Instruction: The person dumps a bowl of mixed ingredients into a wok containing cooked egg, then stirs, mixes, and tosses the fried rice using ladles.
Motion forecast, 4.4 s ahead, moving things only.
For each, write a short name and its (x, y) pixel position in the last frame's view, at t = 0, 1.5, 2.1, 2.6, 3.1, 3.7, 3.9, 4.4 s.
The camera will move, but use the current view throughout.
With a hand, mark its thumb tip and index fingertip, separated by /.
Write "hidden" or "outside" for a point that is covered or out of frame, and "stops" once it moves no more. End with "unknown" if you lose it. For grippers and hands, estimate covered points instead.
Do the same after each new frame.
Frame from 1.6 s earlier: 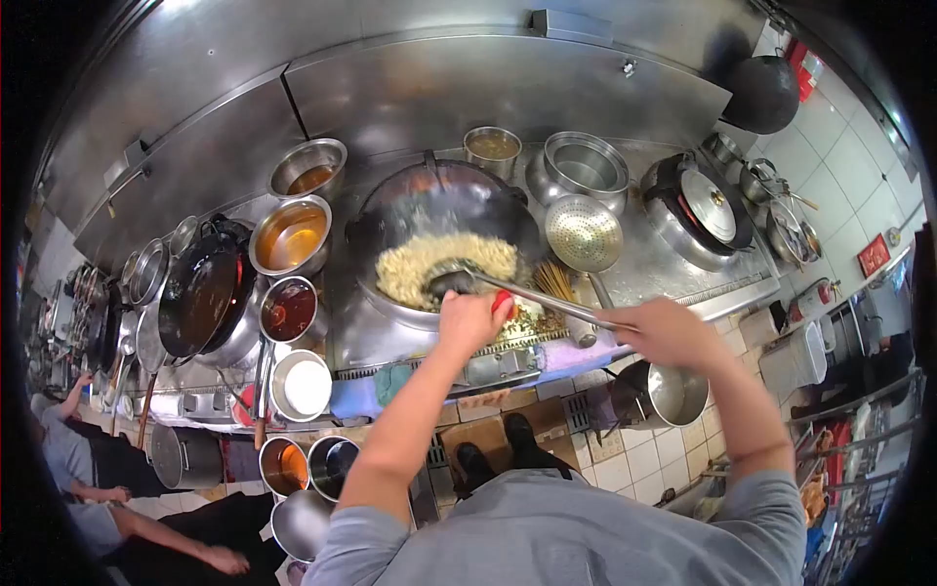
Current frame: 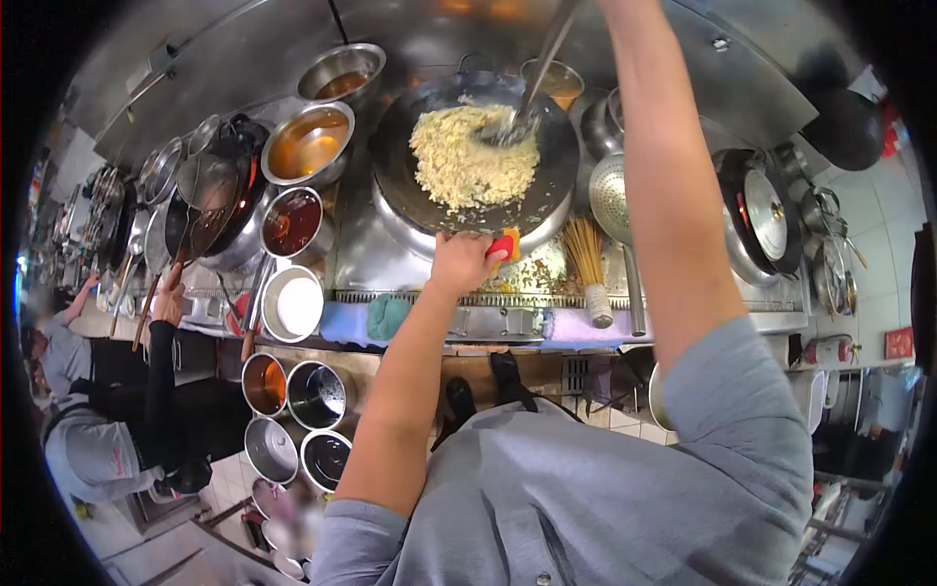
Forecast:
large black wok with fried rice: (473, 155) (468, 153) (465, 235) (465, 211) (455, 205) (456, 224) (464, 197) (467, 178)
long steel ladle with wooden grip: (536, 76) (507, 128) (575, 193) (556, 181) (521, 208) (544, 216) (573, 216) (529, 209)
red and yellow cloth: (504, 248) (501, 250) (527, 329) (524, 298) (515, 274) (513, 342) (533, 269) (524, 273)
left hand: (502, 255)/(488, 248) (500, 253)/(482, 253) (530, 309)/(505, 311) (522, 300)/(492, 312) (522, 280)/(495, 284) (520, 336)/(495, 336) (539, 281)/(508, 283) (532, 280)/(511, 281)
right hand: outside (519, 51)/(532, 74) (665, 35)/(672, 63) (625, 15)/(636, 41) (638, 73)/(647, 105) (622, 140)/(631, 165) (671, 91)/(675, 119) (627, 128)/(633, 152)

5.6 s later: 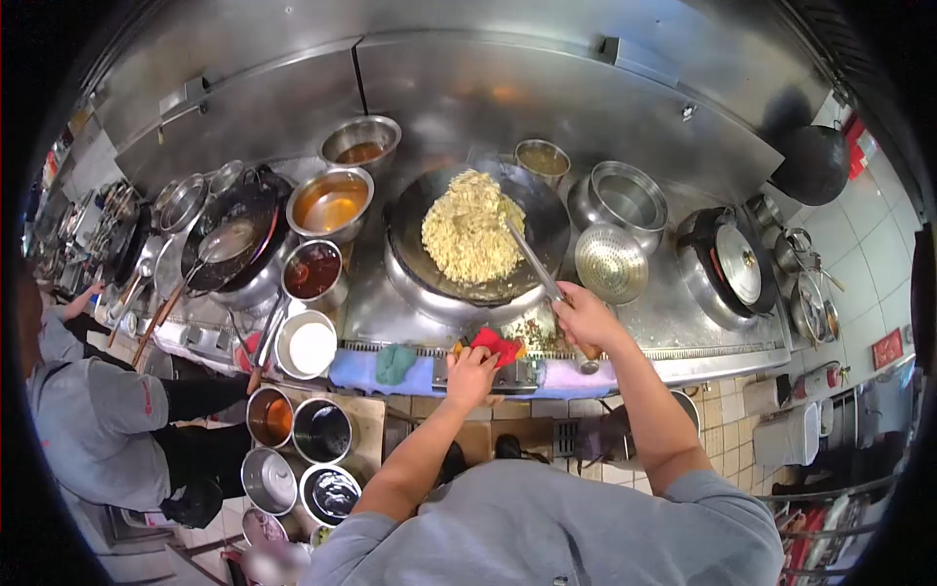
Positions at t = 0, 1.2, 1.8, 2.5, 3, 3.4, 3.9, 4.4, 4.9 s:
large black wok with fried rice: (477, 230) (480, 229) (481, 224) (472, 256) (479, 254) (464, 224) (474, 230) (481, 231) (477, 276)
long steel ladle with wooden grip: (536, 267) (566, 281) (535, 290) (524, 299) (529, 294) (575, 316) (535, 299) (509, 289) (584, 362)
red and yellow cloth: (493, 347) (488, 383) stops
green cloth: (394, 362) (480, 307) (477, 299) (478, 356) (477, 347) (457, 304) (406, 467) (471, 311) (484, 362)
left hand: (498, 373)/(495, 359) (462, 281)/(476, 295) (482, 292)/(484, 296) (477, 340)/(480, 343) (483, 331)/(483, 335) (465, 285)/(471, 299) (419, 463)/(418, 452) (459, 278)/(469, 292) (475, 332)/(485, 339)
right hand: (550, 307)/(547, 292) (620, 325)/(612, 304) (579, 367)/(579, 338) (568, 375)/(565, 338) (573, 353)/(560, 324) (626, 373)/(622, 347) (590, 345)/(585, 323) (556, 332)/(554, 312) (656, 420)/(639, 381)

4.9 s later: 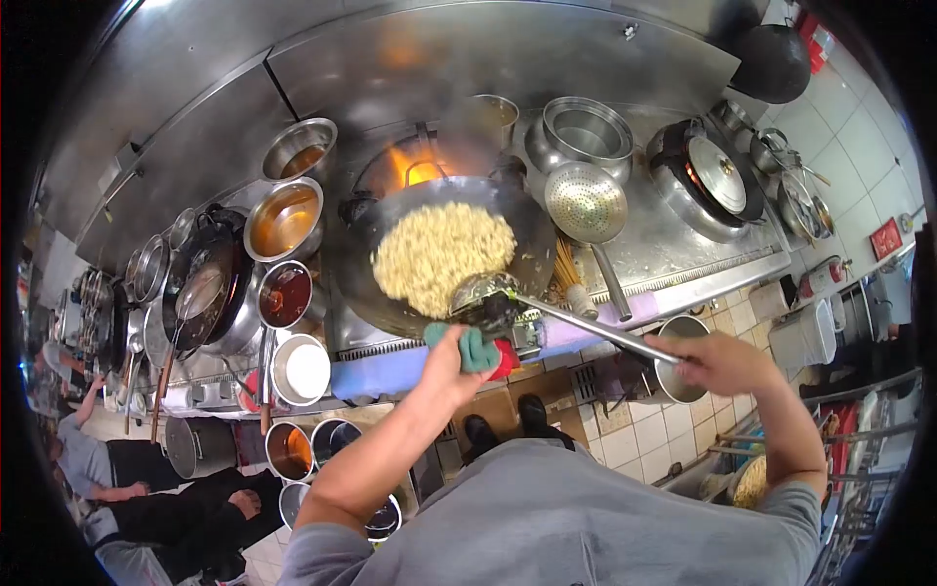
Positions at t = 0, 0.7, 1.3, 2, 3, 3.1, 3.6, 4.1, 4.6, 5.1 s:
large black wok with fried rice: (444, 256) (434, 256) (427, 208) (447, 199) (436, 200) (437, 200) (436, 225) (443, 248) (438, 211) (434, 197)
long steel ladle with wooden grip: (578, 321) (561, 320) (511, 281) (446, 225) (525, 239) (499, 211) (535, 304) (486, 257) (503, 269) (532, 157)
green cloth: (471, 347) (467, 348) (451, 288) (467, 511) (446, 283) (445, 282) (461, 322) (476, 361) (465, 306) (449, 293)
left hand: (458, 314)/(470, 318) (455, 311)/(461, 318) (448, 272)/(452, 277) (475, 503)/(476, 501) (440, 259)/(447, 265) (441, 260)/(449, 266) (456, 299)/(460, 302) (473, 328)/(474, 328) (463, 292)/(469, 297) (440, 268)/(460, 284)
right hand: (669, 366)/(641, 329) (652, 362)/(623, 330) (555, 357)/(558, 338) (480, 248)/(472, 237) (567, 270)/(560, 249) (535, 253)/(532, 235) (612, 364)/(594, 329) (533, 313)/(526, 278) (564, 318)/(540, 286) (668, 341)/(647, 235)

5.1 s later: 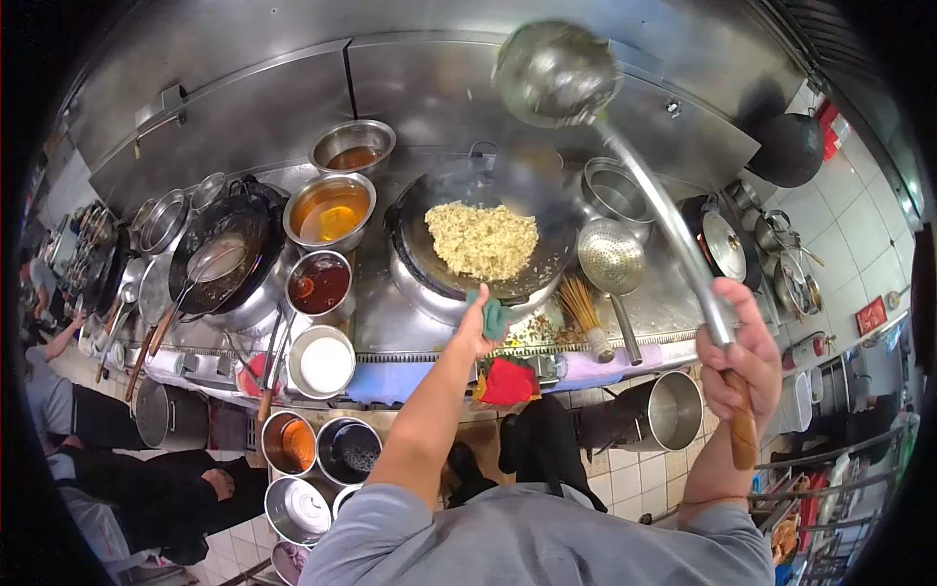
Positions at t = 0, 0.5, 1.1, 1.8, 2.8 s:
long steel ladle with wooden grip: (659, 212) (531, 264) (513, 268) (575, 176) (642, 220)
green cloth: (490, 315) (464, 440) (470, 447) (452, 509) (502, 375)
left hand: (487, 290)/(501, 308) (460, 413)/(482, 434) (470, 427)/(481, 439) (468, 498)/(468, 506) (500, 387)/(486, 358)
right hand: (729, 343)/(721, 277) (555, 296)/(554, 291) (540, 307)/(532, 298) (573, 203)/(573, 203) (639, 238)/(638, 239)

